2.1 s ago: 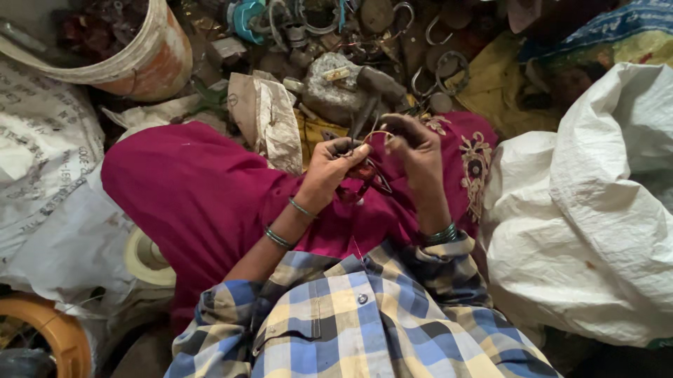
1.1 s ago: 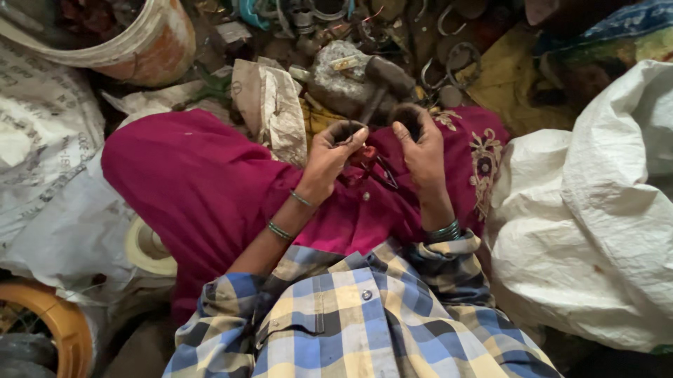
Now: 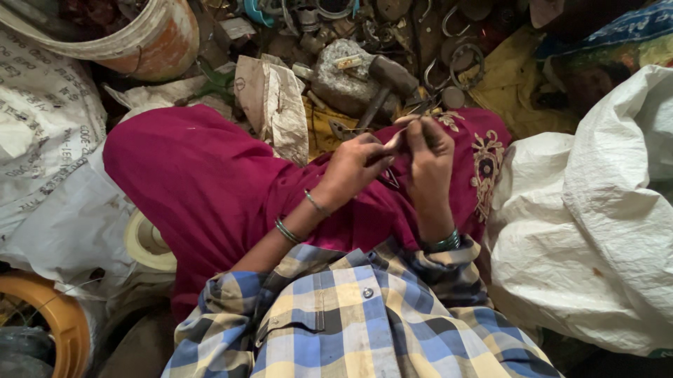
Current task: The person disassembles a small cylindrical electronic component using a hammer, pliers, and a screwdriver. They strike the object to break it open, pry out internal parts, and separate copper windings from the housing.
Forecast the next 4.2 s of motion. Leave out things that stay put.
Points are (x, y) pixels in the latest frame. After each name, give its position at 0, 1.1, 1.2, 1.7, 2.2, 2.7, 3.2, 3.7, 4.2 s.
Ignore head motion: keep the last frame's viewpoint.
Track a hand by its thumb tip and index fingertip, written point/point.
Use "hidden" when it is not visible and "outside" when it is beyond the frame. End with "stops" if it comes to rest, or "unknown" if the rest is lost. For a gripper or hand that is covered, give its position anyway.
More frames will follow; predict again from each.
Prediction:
copper winding with wire leads: (385, 158) (392, 167) (393, 168) (391, 172) (389, 167) (393, 159) (400, 166) (398, 172) (390, 160)
left hand: (388, 160)/(389, 146) (390, 164)/(393, 163) (391, 165)/(392, 165) (385, 166)/(391, 170) (384, 160)/(388, 162) (391, 167)/(384, 160) (406, 169)/(396, 163) (412, 178)/(400, 174) (392, 162)/(391, 157)
right hand: (413, 125)/(401, 130) (456, 125)/(452, 118) (457, 125)/(454, 119) (481, 122)/(476, 117) (441, 130)/(425, 122) (468, 124)/(454, 118) (474, 126)/(467, 120) (494, 124)/(487, 116) (500, 122)/(491, 111)

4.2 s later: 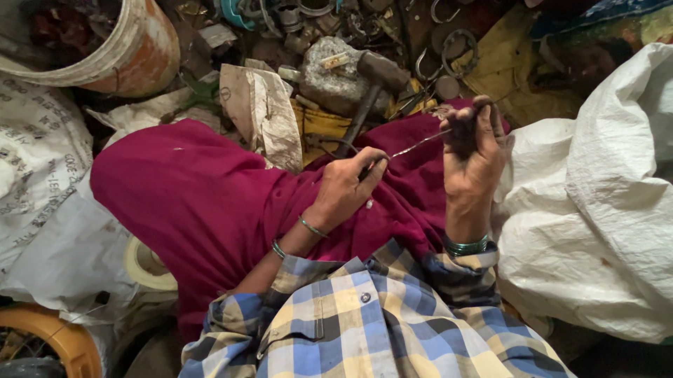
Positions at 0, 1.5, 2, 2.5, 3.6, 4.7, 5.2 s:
copper winding with wire leads: (381, 161) (361, 148) (362, 148) (361, 148) (374, 158) (399, 186) (392, 184)
left hand: (383, 162)/(382, 157) (362, 148)/(356, 141) (362, 148)/(356, 142) (359, 145)/(358, 145) (376, 156)/(379, 161) (396, 180)/(403, 177) (388, 171)/(397, 170)
right hand: (490, 112)/(481, 102) (380, 137)/(374, 133) (375, 140)/(369, 139) (378, 143)/(372, 137) (405, 129)/(395, 123) (443, 124)/(434, 121) (427, 127)/(409, 124)

